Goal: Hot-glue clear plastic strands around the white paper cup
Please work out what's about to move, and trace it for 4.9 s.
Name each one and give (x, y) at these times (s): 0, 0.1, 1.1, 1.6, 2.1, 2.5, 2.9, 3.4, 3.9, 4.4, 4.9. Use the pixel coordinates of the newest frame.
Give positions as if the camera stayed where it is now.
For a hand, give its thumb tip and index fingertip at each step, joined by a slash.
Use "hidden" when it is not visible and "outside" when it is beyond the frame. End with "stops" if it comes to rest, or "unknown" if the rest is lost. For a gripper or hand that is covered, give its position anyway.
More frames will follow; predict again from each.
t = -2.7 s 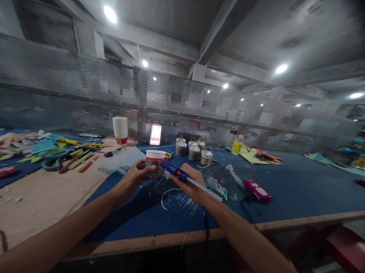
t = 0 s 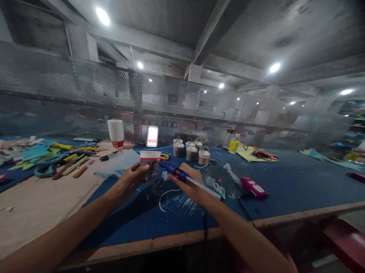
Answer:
blue hot glue gun: (175, 171) (175, 171) (176, 170) (177, 170) (176, 170) (177, 170) (177, 171) (177, 170) (177, 170) (180, 167) (197, 181)
left hand: (152, 164)/(154, 161) (152, 164)/(154, 161) (148, 164)/(156, 161) (147, 164)/(154, 162) (148, 163)/(156, 162) (147, 163)/(156, 161) (148, 164)/(157, 163) (145, 163)/(155, 161) (144, 162)/(154, 161) (146, 162)/(154, 160) (150, 166)/(154, 162)
right hand: (170, 175)/(179, 180) (170, 175)/(179, 179) (171, 174)/(180, 179) (171, 174)/(181, 179) (171, 175)/(181, 181) (171, 174)/(182, 180) (170, 175)/(181, 181) (171, 174)/(182, 180) (172, 174)/(183, 179) (177, 170)/(178, 171) (203, 186)/(202, 178)

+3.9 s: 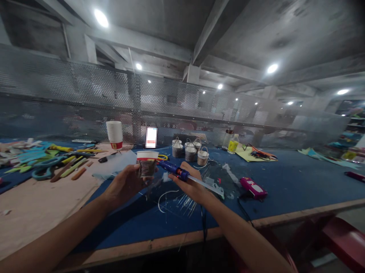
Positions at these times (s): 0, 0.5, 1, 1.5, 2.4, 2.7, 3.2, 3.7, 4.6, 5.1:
white paper cup with red band: (147, 164) (147, 161) (147, 163) (150, 160) (155, 166) (156, 166) (157, 167) (159, 167) stops
blue hot glue gun: (176, 171) (178, 167) (196, 181) (205, 185) stops
left hand: (142, 163)/(152, 162) (144, 163)/(152, 162) (149, 167)/(152, 164) (155, 165)/(156, 160) (157, 168)/(159, 164) (158, 169)/(162, 165) stops
right hand: (170, 175)/(181, 180) (176, 171)/(177, 172) (202, 186)/(201, 178) (150, 183)/(151, 176) (172, 163)/(172, 166) stops

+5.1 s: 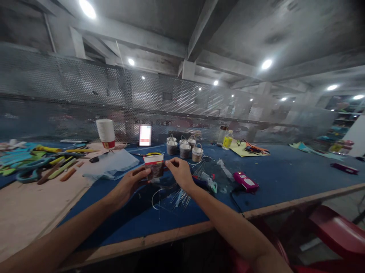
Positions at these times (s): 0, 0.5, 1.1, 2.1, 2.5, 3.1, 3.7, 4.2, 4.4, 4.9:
white paper cup with red band: (153, 165) (151, 166) (152, 167) (152, 166) (152, 166) (150, 166) (151, 166) (152, 166) (149, 166) (143, 162)
long thin strand: (165, 163) (161, 165) (163, 166) (164, 165) (163, 163) (159, 167) (161, 167) (162, 167) (159, 167) (154, 179)
left hand: (152, 168)/(156, 165) (156, 170)/(155, 165) (157, 172)/(157, 166) (155, 171)/(157, 167) (154, 170)/(156, 166) (154, 170)/(157, 165) (155, 171)/(158, 166) (156, 171)/(158, 165) (153, 169)/(155, 165) (147, 164)/(147, 162)
right hand: (166, 161)/(166, 166) (161, 164)/(163, 169) (162, 165)/(164, 170) (164, 164)/(166, 170) (163, 161)/(164, 167) (158, 167)/(160, 169) (161, 165)/(163, 170) (160, 164)/(163, 170) (159, 164)/(162, 169) (153, 178)/(157, 181)

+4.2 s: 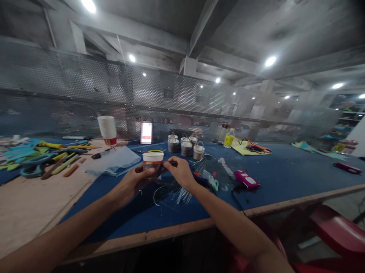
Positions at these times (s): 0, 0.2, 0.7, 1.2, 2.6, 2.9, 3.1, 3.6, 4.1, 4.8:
white paper cup with red band: (153, 163) (150, 162) (144, 159) (141, 157) (118, 149) (116, 150) (115, 150) (135, 152) stops
blue hot glue gun: (200, 180) (200, 180) (200, 180) (200, 180) (200, 180) (200, 180) (200, 180) (191, 175) (196, 166) (160, 159)
long thin strand: (164, 164) (160, 164) (156, 176) (146, 182) (163, 169) (168, 189) (163, 223) (149, 210) (147, 211) (148, 213)
left hand: (157, 168)/(159, 162) (154, 165)/(156, 162) (148, 161)/(148, 159) (144, 159)/(141, 161) (120, 150)/(121, 150) (119, 148)/(120, 149) (119, 149)/(120, 149) (137, 157)/(135, 158) (138, 159)/(139, 158) (137, 157)/(142, 156)
right hand: (162, 162)/(164, 167) (161, 161)/(163, 166) (154, 175)/(158, 178) (195, 175)/(193, 175) (198, 177)/(196, 177) (213, 244)/(206, 235) unknown

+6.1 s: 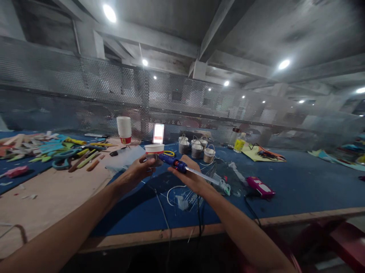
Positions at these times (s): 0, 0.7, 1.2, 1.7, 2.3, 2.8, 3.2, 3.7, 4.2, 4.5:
blue hot glue gun: (175, 163) (175, 163) (176, 163) (175, 163) (176, 162) (177, 161) (178, 160) (179, 160) stops
left hand: (157, 160)/(159, 156) (157, 159)/(158, 156) (156, 159)/(157, 156) (156, 159)/(157, 156) (154, 158)/(157, 155) (154, 157)/(159, 156) (153, 156)/(158, 155) (153, 156)/(159, 153) (150, 156)/(157, 153) (149, 156)/(157, 153)
right hand: (169, 168)/(174, 169) (169, 169)/(173, 169) (170, 168)/(175, 170) (170, 168)/(175, 170) (170, 167)/(179, 172) (172, 166)/(180, 170) (172, 166)/(181, 170) (173, 165)/(181, 170) (173, 165)/(181, 166) (173, 164)/(180, 166)

